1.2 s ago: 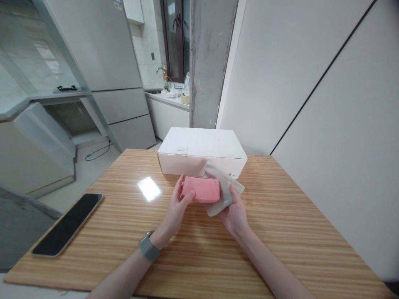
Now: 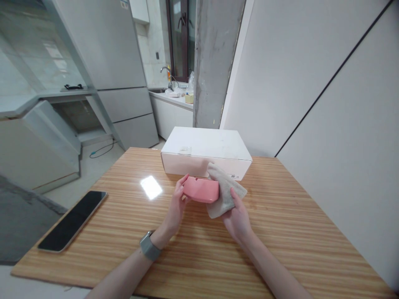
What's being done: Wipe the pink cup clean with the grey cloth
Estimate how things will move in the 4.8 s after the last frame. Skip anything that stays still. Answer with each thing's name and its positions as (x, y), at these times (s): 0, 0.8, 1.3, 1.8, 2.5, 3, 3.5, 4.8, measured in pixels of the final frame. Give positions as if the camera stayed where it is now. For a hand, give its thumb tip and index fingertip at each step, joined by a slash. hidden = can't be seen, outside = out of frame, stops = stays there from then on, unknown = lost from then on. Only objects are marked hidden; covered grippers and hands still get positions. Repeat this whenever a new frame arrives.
grey cloth: (224, 191) (226, 191) (223, 190) (231, 188) (225, 189) (232, 188) (226, 189) (230, 188)
left hand: (183, 184)/(189, 176) (194, 192)/(194, 179) (198, 194)/(187, 176) (194, 190)/(196, 177) (198, 195)/(186, 182) (193, 188)/(193, 176) (191, 187)/(198, 181) (194, 188)/(199, 180)
right hand: (230, 186)/(220, 180) (231, 186)/(220, 181) (227, 189)/(218, 186) (234, 185)/(224, 178) (231, 188)/(221, 184) (237, 184)/(228, 179) (231, 186)/(221, 181) (233, 185)/(224, 179)

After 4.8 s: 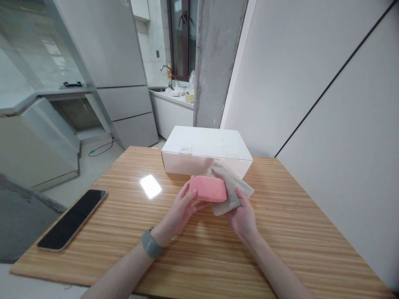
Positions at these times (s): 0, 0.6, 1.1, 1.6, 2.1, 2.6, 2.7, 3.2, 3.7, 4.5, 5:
pink cup: (208, 189) (199, 189) (212, 187) (206, 192) (197, 188) (209, 189) (209, 191) (202, 193) (199, 190) (211, 202) (212, 203)
grey cloth: (231, 188) (224, 190) (234, 187) (229, 190) (223, 190) (232, 188) (232, 189) (226, 190) (222, 192) (230, 184) (230, 183)
left hand: (196, 188)/(200, 179) (202, 193)/(187, 175) (196, 189)/(194, 174) (201, 198)/(202, 182) (204, 196)/(187, 176) (197, 190)/(193, 175) (199, 194)/(193, 175) (204, 199)/(190, 173) (204, 195)/(187, 172) (212, 215)/(199, 179) (215, 213)/(201, 183)
right hand: (235, 185)/(225, 179) (229, 188)/(220, 184) (237, 185)/(228, 177) (232, 186)/(222, 180) (228, 190)/(220, 184) (236, 185)/(229, 179) (236, 185)/(228, 180) (230, 188)/(221, 183) (226, 191)/(219, 186) (232, 186)/(224, 182) (232, 188)/(222, 183)

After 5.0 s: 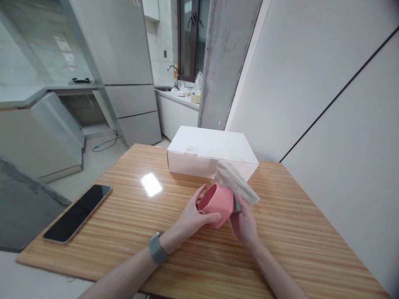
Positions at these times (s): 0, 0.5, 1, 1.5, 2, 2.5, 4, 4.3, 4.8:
pink cup: (216, 205) (210, 204) (209, 203) (213, 203) (210, 203) (205, 202) (210, 200) stops
grey cloth: (236, 186) (230, 191) (228, 192) (231, 189) (229, 193) (222, 196) (225, 195) (228, 193) (229, 196)
left hand: (220, 216)/(206, 185) (216, 209)/(205, 185) (212, 204)/(202, 180) (220, 220)/(206, 182) (218, 214)/(207, 184) (207, 197)/(203, 182) (207, 196)/(204, 185) (213, 205)/(205, 182) (218, 217)/(202, 182)
right hand: (238, 192)/(227, 186) (231, 199)/(223, 190) (229, 202)/(222, 192) (232, 195)/(223, 187) (232, 195)/(222, 187) (223, 205)/(219, 196) (224, 202)/(219, 189) (228, 197)/(221, 188) (231, 195)/(222, 188)

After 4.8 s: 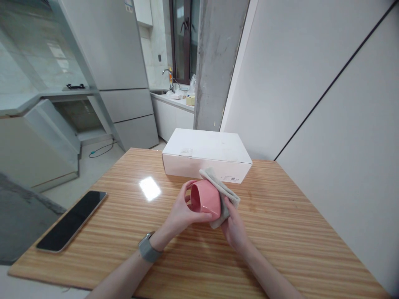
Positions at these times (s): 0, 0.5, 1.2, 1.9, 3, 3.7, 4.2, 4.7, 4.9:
pink cup: (206, 200) (197, 193) (199, 192) (197, 193) (199, 192) (206, 197) (201, 193) (197, 191) (200, 195)
grey cloth: (223, 196) (213, 199) (220, 199) (215, 197) (235, 190) (223, 196) (221, 197) (230, 191) (232, 189)
left hand: (213, 216)/(197, 183) (195, 189)/(193, 180) (203, 199)/(192, 182) (194, 189)/(196, 178) (188, 183)/(200, 183) (203, 197)/(195, 185) (204, 198)/(190, 181) (190, 185)/(193, 185) (190, 185)/(202, 185)
right hand: (225, 195)/(217, 188) (214, 208)/(208, 190) (223, 197)/(214, 191) (217, 206)/(209, 188) (247, 189)/(242, 181) (225, 194)/(213, 189) (228, 192)/(216, 189) (244, 185)/(236, 180) (238, 188)/(232, 182)

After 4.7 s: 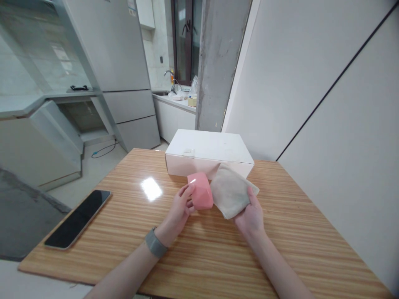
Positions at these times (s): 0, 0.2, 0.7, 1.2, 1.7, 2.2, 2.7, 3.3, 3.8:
pink cup: (200, 191) (203, 195) (208, 197) (204, 195) (204, 195) (195, 188) (202, 195) (246, 202) (284, 210)
grey cloth: (233, 191) (235, 189) (226, 197) (225, 199) (224, 201) (249, 231) (280, 259) (290, 263) (295, 265)
left hand: (193, 185)/(196, 185) (193, 185)/(205, 186) (211, 202)/(198, 181) (212, 208)/(195, 174) (213, 210)/(201, 178) (203, 198)/(189, 173) (208, 206)/(197, 181) (255, 222)/(243, 186) (298, 234)/(283, 195)
right hand: (247, 185)/(238, 181) (241, 188)/(234, 183) (228, 193)/(217, 187) (231, 188)/(216, 186) (230, 186)/(221, 178) (256, 232)/(245, 219) (288, 254)/(290, 236) (315, 260)/(313, 253) (337, 270)/(336, 262)

